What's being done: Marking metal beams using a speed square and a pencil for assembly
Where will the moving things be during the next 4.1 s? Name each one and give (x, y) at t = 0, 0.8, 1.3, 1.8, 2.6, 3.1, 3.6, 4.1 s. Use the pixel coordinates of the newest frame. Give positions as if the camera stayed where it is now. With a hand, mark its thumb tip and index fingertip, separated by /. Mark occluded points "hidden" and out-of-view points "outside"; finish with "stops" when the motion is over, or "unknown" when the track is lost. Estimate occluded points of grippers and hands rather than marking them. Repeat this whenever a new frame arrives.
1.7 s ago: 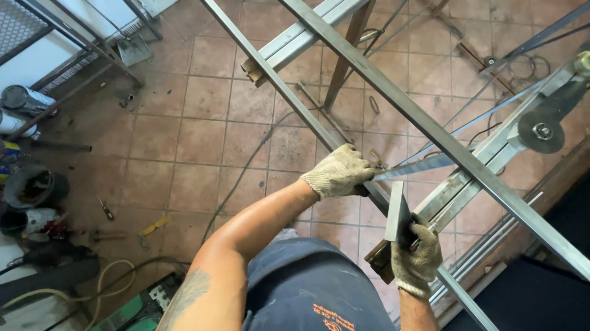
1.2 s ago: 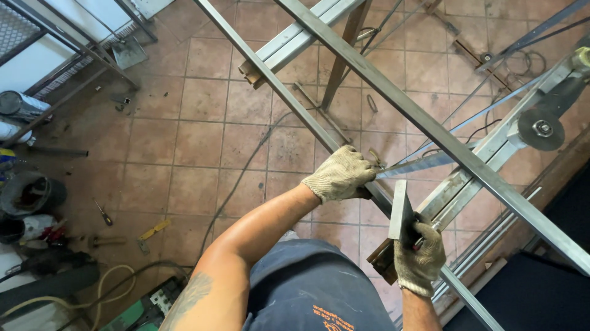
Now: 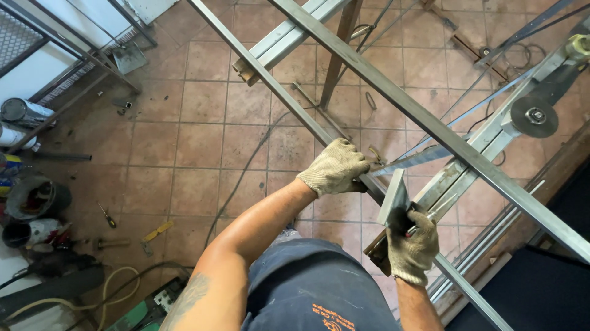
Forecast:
triangular metal speed square: (395, 200) (444, 277) (476, 305) (457, 265) stops
red-capped metal scribing pencil: (411, 231) outside outside (488, 294) (469, 301) (467, 295) stops
long rectangular steel tube: (316, 129) (375, 184) (429, 225) (418, 184) (431, 185) stops
left hand: (366, 190)/(364, 171) (467, 273)/(468, 268) (501, 306)/(496, 297) (474, 266)/(471, 256) (468, 261)/(466, 258) stops
right hand: (393, 213)/(410, 213) outside outside (477, 276)/(488, 276) (470, 310)/(473, 306) (467, 300)/(469, 297) (462, 293)/(463, 291) (460, 291)/(460, 289)

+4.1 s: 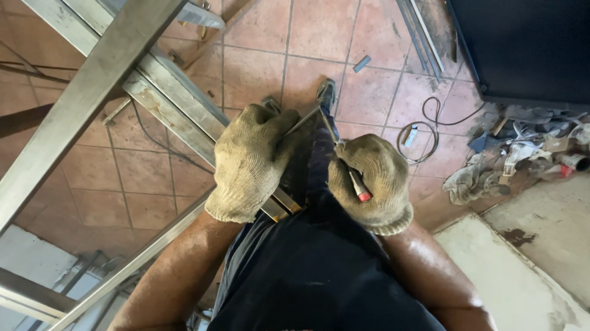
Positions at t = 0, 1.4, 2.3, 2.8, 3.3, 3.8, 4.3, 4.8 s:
triangular metal speed square: (300, 152) (301, 149) (297, 164) (293, 169) (306, 138) (316, 67) (330, 108) (327, 113)
red-capped metal scribing pencil: (344, 158) (347, 154) (320, 103) (313, 91) (332, 94) (353, 84) (376, 73) (396, 59)
long rectangular steel tube: (157, 244) (156, 240) (160, 256) (163, 255) (172, 249) (187, 237) (200, 233) (214, 209)
left hand: (299, 139)/(299, 122) (299, 136)/(295, 129) (302, 138)/(290, 129) (271, 179)/(278, 164) (310, 176)/(283, 137) (304, 163)/(298, 157) (336, 139)/(329, 132) (348, 136)/(326, 130)
right hand: (336, 164)/(334, 157) (334, 154)/(341, 142) (308, 146)/(292, 110) (318, 136)/(297, 118) (333, 137)/(328, 125) (350, 84)/(356, 80) (361, 112)/(370, 113) (366, 114)/(369, 92)

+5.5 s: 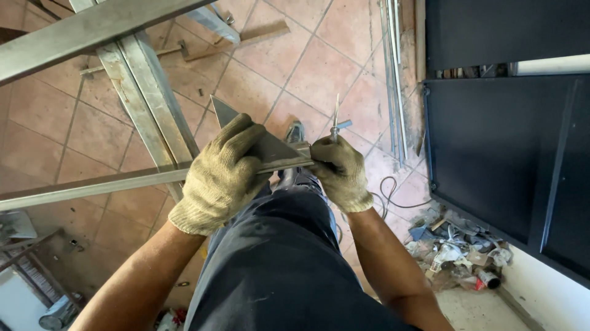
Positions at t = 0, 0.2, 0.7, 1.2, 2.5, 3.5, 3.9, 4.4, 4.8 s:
red-capped metal scribing pencil: (335, 131) (333, 130) (330, 128) (330, 127) (380, 146) (350, 159) stops
long rectangular steel tube: (143, 179) (146, 176) (150, 172) (149, 169) (151, 176) stops
right hand: (303, 161)/(307, 152) (307, 162)/(308, 154) (307, 161)/(307, 152) (307, 161)/(306, 151) (379, 150)/(379, 138) (343, 160)/(343, 155) (341, 160)/(340, 153) (342, 161)/(343, 155) (339, 164)/(337, 158)

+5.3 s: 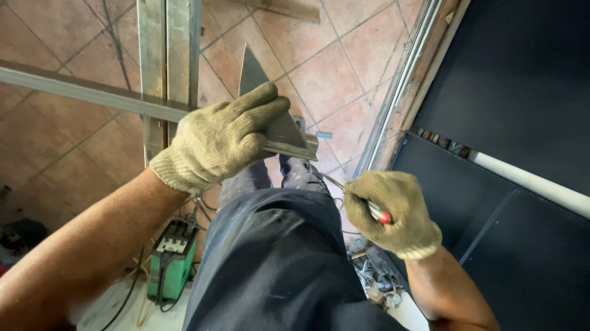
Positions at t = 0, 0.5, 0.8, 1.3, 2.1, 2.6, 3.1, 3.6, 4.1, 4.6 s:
triangular metal speed square: (273, 116) (274, 117) (275, 117) (275, 119) (237, 118) (261, 119) (279, 127) (277, 123) (286, 123) (296, 126)
red-capped metal scribing pencil: (360, 200) (350, 175) (361, 189) (377, 168) (337, 119) (338, 119) (367, 119) (335, 174) (328, 164) (324, 164)
long rectangular steel tube: (138, 103) (137, 102) (139, 102) (132, 105) (99, 98) (109, 104) (125, 109) (116, 117) (161, 131) (169, 143)
left hand: (280, 147)/(256, 140) (280, 147)/(258, 138) (283, 144)/(257, 135) (279, 142)/(253, 135) (217, 111)/(205, 99) (256, 138)/(256, 136) (251, 158)/(277, 110) (239, 139)/(280, 113) (260, 132)/(289, 104) (278, 139)/(299, 108)
right hand: (347, 191)/(354, 201) (340, 178)/(343, 170) (348, 186)/(345, 188) (359, 167)/(359, 144) (301, 133)/(305, 130) (301, 136)/(310, 127) (327, 145)/(334, 123) (318, 164)/(330, 159) (318, 166)/(319, 141) (311, 158)/(320, 146)

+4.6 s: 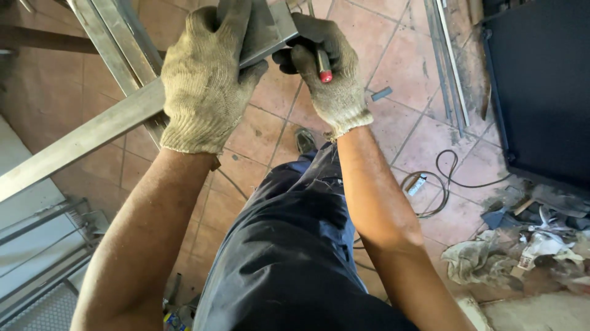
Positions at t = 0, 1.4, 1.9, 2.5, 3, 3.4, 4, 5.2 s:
triangular metal speed square: (264, 29) (242, 8) (243, 1) (244, 2) outside outside (127, 109) (28, 110)
red-capped metal scribing pencil: (319, 46) (339, 26) (300, 3) (288, 21) outside (353, 61) (159, 73) (11, 81)
long rectangular steel tube: (134, 110) (122, 100) (119, 107) (115, 111) (108, 103) (110, 110) outside outside
left hand: (262, 63)/outside (264, 62)/outside (269, 68)/outside (272, 65)/outside (258, 64)/outside (252, 56)/outside (137, 160)/(40, 131) outside
right hand: (297, 47)/(296, 24) (322, 36)/(315, 2) (296, 0)/outside (279, 32)/(278, 30) (269, 3)/outside (320, 62)/(325, 60) (145, 84)/(153, 71) (0, 95)/(14, 70)

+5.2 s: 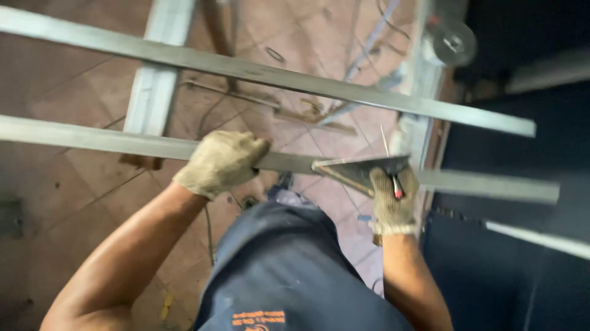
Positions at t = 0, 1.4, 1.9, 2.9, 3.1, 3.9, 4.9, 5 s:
triangular metal speed square: (361, 172) (379, 174) (405, 222) (497, 226) (501, 209) (440, 199) (448, 205) (449, 205)
red-capped metal scribing pencil: (391, 167) (403, 201) (428, 251) (505, 290) (534, 242) (467, 203) (459, 206) (459, 206)
long rectangular steel tube: (272, 161) (340, 87) (334, 166) (435, 196) (435, 189) (395, 167) (411, 167) (412, 167)
left hand: (255, 174)/(256, 156) (327, 103)/(335, 77) (317, 171)/(322, 159) (523, 212)/(506, 207) (516, 197)/(506, 190) (454, 192)/(443, 186) (463, 195)/(453, 189) (463, 196)/(452, 190)
right hand: (371, 164)/(379, 155) (394, 180)/(405, 181) (429, 228)/(439, 228) (482, 260)/(510, 255) (526, 226)/(539, 225) (452, 195)/(461, 189) (447, 196)/(453, 192) (446, 197)/(452, 192)

